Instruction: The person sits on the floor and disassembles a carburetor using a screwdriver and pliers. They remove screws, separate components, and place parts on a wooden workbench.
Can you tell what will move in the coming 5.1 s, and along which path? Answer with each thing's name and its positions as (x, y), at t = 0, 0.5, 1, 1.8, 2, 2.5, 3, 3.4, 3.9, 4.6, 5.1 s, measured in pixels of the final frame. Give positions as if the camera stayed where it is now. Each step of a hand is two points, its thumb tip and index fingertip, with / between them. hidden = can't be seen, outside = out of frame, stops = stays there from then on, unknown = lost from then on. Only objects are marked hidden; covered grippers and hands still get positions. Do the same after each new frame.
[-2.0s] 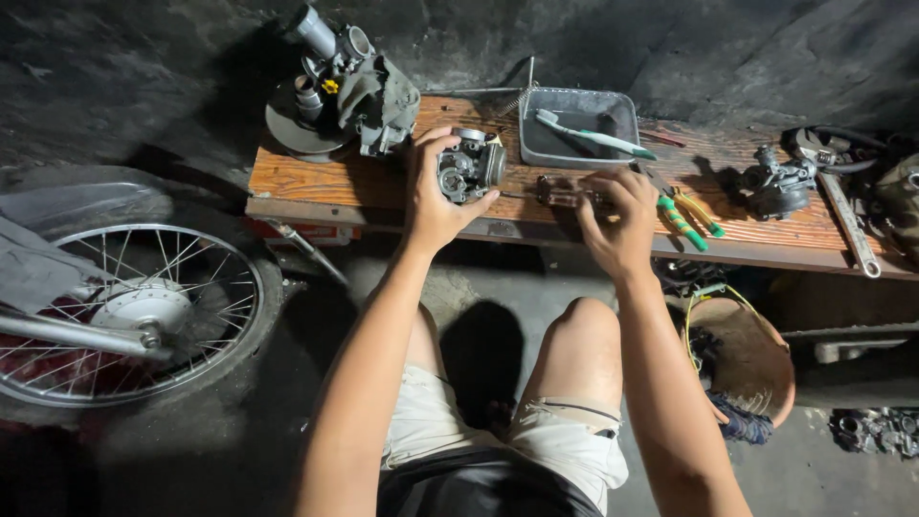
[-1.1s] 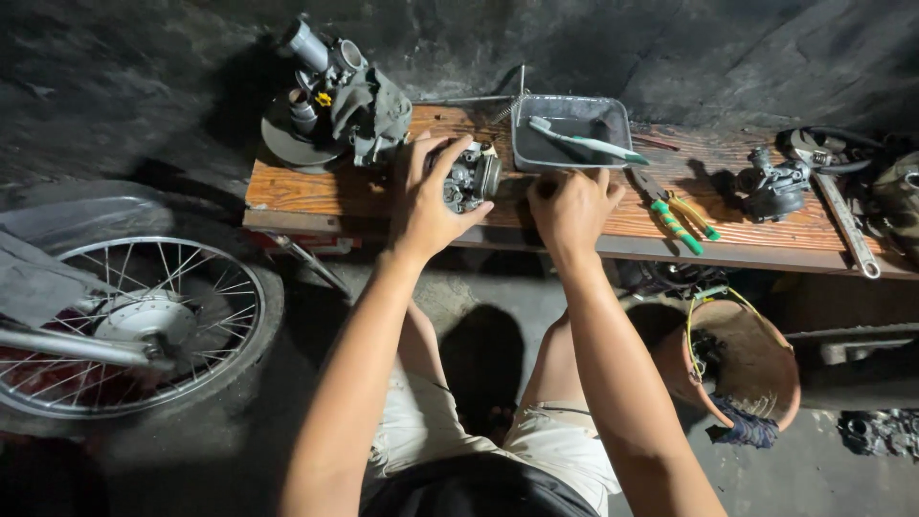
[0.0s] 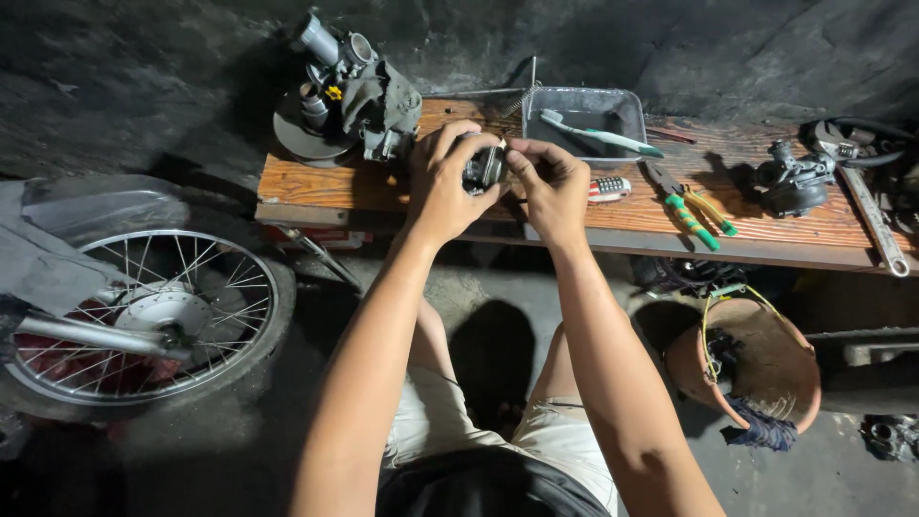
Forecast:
silver carburetor with round metal cap: (484, 167) (480, 166) (481, 168) (484, 166) (482, 166) (480, 168) (483, 171) (413, 191) (396, 212) (426, 202) (447, 208)
left hand: (497, 188)/(499, 144) (500, 192)/(500, 147) (504, 191)/(494, 147) (502, 189)/(493, 145) (504, 190)/(493, 145) (500, 189)/(494, 145) (496, 203)/(494, 149) (456, 202)/(394, 164) (431, 228)/(372, 199) (458, 213)/(413, 181) (480, 226)/(446, 189)
right hand: (506, 150)/(511, 140) (505, 154)/(509, 148) (499, 150)/(505, 146) (501, 148)/(504, 144) (499, 147)/(504, 144) (501, 146)/(507, 151) (533, 184)/(543, 181) (533, 181)/(541, 181) (529, 190)/(530, 185) (536, 189)/(536, 183) (456, 118)/(448, 109)

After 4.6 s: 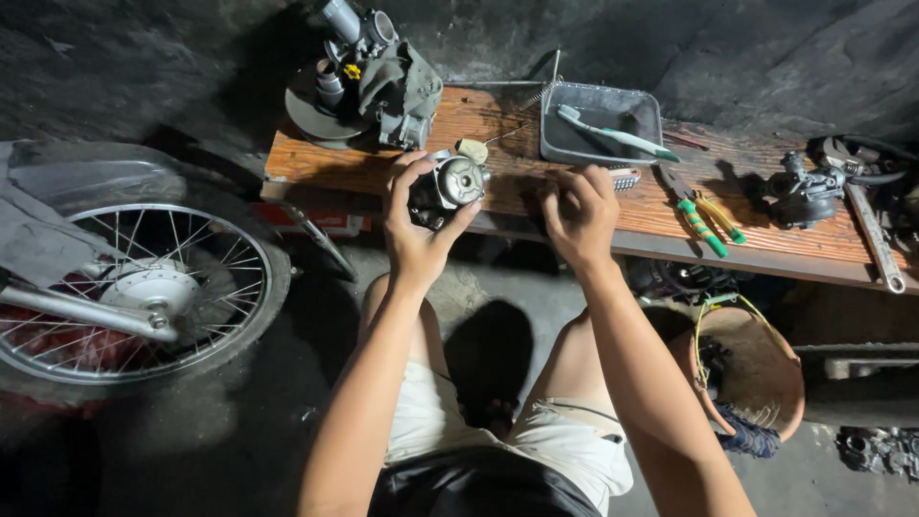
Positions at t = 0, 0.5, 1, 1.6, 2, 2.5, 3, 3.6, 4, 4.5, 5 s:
silver carburetor with round metal cap: (445, 190) (466, 198) (469, 189) (488, 190) (486, 190) (491, 192) (495, 194) (496, 191) (497, 192) (491, 194) (478, 196)
small dark screw: (465, 101) (484, 103) (505, 107) hidden hidden hidden hidden hidden hidden hidden hidden
left hand: (477, 204)/(434, 167) (497, 218)/(466, 178) (500, 208)/(475, 167) (506, 215)/(497, 166) (507, 218)/(497, 164) (509, 219)/(506, 165) (513, 220)/(512, 168) (515, 218)/(512, 166) (515, 218)/(513, 170) (510, 217)/(502, 169) (493, 231)/(482, 158)
right hand: (553, 185)/(554, 178) (470, 109)/(463, 99) (509, 114)/(512, 112) (510, 171)/(513, 174) (510, 167)/(516, 172) (514, 172)/(525, 184) (520, 180)/(525, 180) (515, 178)/(521, 178) (522, 174)/(526, 177) (517, 137)/(522, 143) (487, 109)/(488, 106)

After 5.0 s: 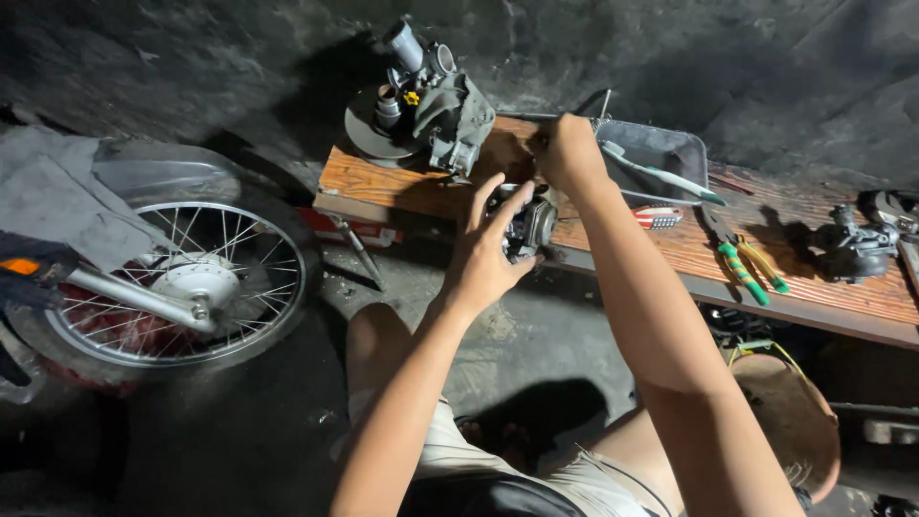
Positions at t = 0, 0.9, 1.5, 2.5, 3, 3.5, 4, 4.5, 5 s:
silver carburetor with round metal cap: (523, 224) (468, 218) (510, 217) (506, 228) (525, 240) (538, 232) (525, 211) (540, 218) (539, 221)
grey-green cloth rag: (455, 116) (476, 178) (478, 225) (591, 261) (581, 239) (591, 243) (559, 265) (573, 256) (588, 244)
left hand: (533, 259)/(532, 189) (507, 229)/(445, 173) (541, 240)/(515, 203) (543, 255)/(484, 190) (565, 279)/(505, 197) (567, 266)/(516, 202) (538, 227)/(512, 197) (552, 239)/(517, 200) (558, 245)/(520, 203)
right hand: (534, 139)/(536, 136) (511, 203)/(523, 175) (546, 254)/(521, 251) (612, 257)/(607, 245) (588, 234)/(602, 214) (575, 243)/(588, 215) (557, 266)/(564, 228) (572, 238)/(585, 203) (559, 231)/(580, 210)

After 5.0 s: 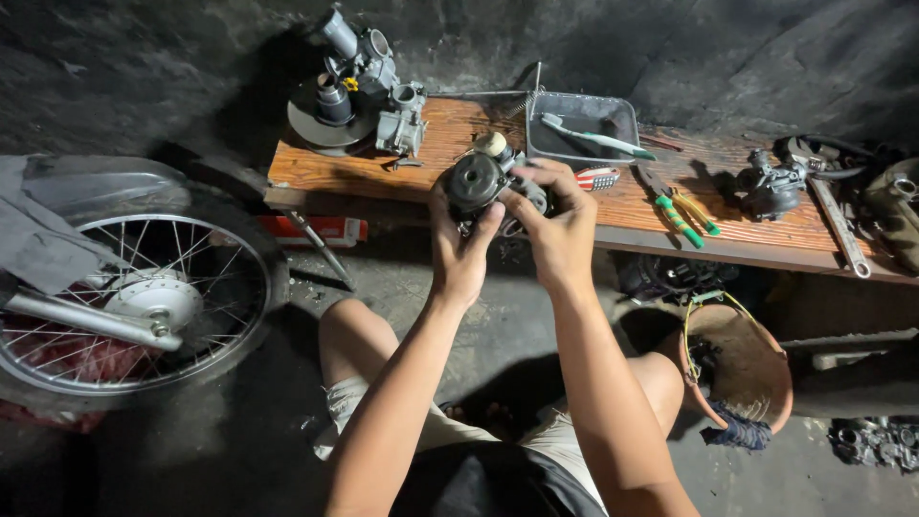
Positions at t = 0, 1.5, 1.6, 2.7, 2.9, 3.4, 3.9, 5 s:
silver carburetor with round metal cap: (481, 184) (497, 198) (502, 199) (500, 191) (489, 178) (477, 172) (469, 164) (530, 231)
grey-green cloth rag: (527, 198) (546, 201) (555, 197) (578, 184) (528, 192) (505, 219) (541, 187) (474, 234)
left hand: (500, 203)/(462, 169) (496, 195)/(485, 171) (502, 199)/(490, 173) (470, 171)/(486, 155) (457, 165)/(477, 154) (431, 155)/(465, 149) (474, 176)/(439, 154) (479, 207)/(479, 195)
right hand: (500, 192)/(517, 170) (522, 193)/(538, 169) (533, 192)/(550, 171) (587, 156)/(597, 153) (523, 202)/(525, 163) (499, 231)/(497, 204) (558, 182)/(553, 169) (584, 216)/(541, 196)

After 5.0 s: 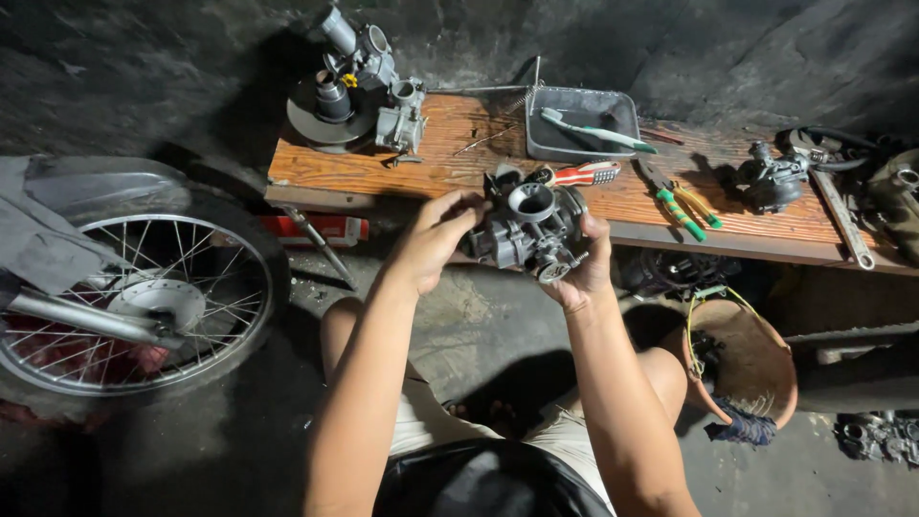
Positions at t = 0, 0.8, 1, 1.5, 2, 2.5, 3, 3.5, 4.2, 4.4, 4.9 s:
silver carburetor with round metal cap: (531, 225) (542, 217) (533, 217) (494, 203) (463, 206) (421, 199) (334, 155) (336, 152) (352, 162) stops
grey-green cloth rag: (475, 230) (498, 223) (501, 215) (438, 202) (398, 198) (336, 195) (267, 172) (274, 166) (286, 159) (279, 156) (316, 112)
left hand: (480, 203)/(479, 191) (521, 225)/(511, 186) (507, 235)/(497, 175) (440, 212)/(443, 207) (397, 210)/(399, 193) (333, 197)/(313, 200) (273, 169)/(258, 157) (279, 158)/(263, 151) (310, 156)/(286, 140) (303, 161)/(290, 147) (353, 114)/(356, 87)
right hand: (586, 210)/(542, 191) (574, 189)/(541, 187) (563, 193)/(530, 192) (496, 214)/(528, 172) (460, 217)/(480, 162) (406, 232)/(437, 153) (312, 199)/(345, 129) (323, 198)/(345, 129) (345, 193)/(360, 135) (350, 189)/(365, 136) (419, 173)/(422, 128)

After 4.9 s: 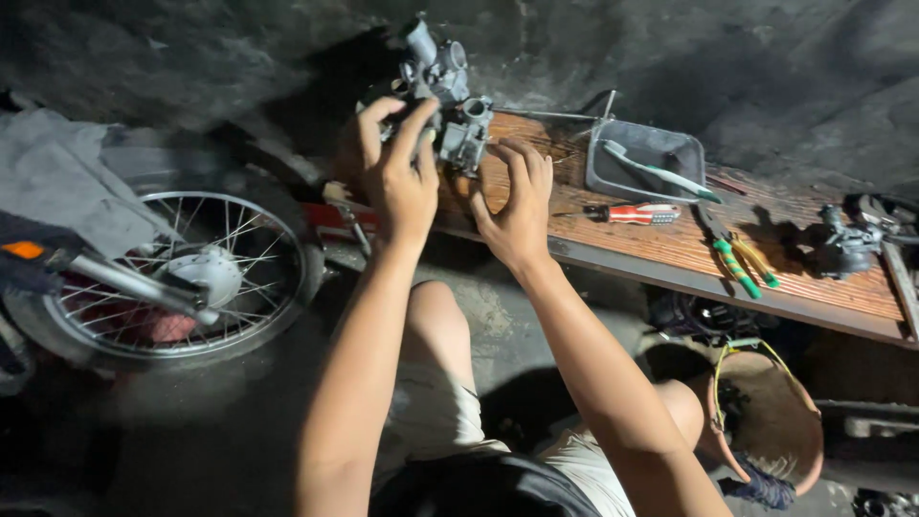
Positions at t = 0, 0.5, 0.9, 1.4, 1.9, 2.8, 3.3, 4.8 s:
grey-green cloth rag: (395, 126) (410, 139) (420, 148) stops
small dark grey carburetor: (840, 244) (840, 244) (840, 244) (840, 244) (827, 245) (689, 187) (557, 184) (544, 196)
left hand: (426, 130)/(435, 106) (515, 148)/(466, 89) (739, 227)/(736, 177) (830, 210)/(802, 188) (825, 229)/(810, 219) (717, 208)/(672, 154) (580, 203)/(556, 152) (571, 221)/(558, 181)
right hand: (477, 192)/(489, 150) (572, 197)/(586, 164) (734, 211)/(777, 186) (834, 239)/outside (808, 252)/(875, 246) (682, 218)/(733, 202) (621, 214)/(643, 192) (571, 188)/(578, 191)

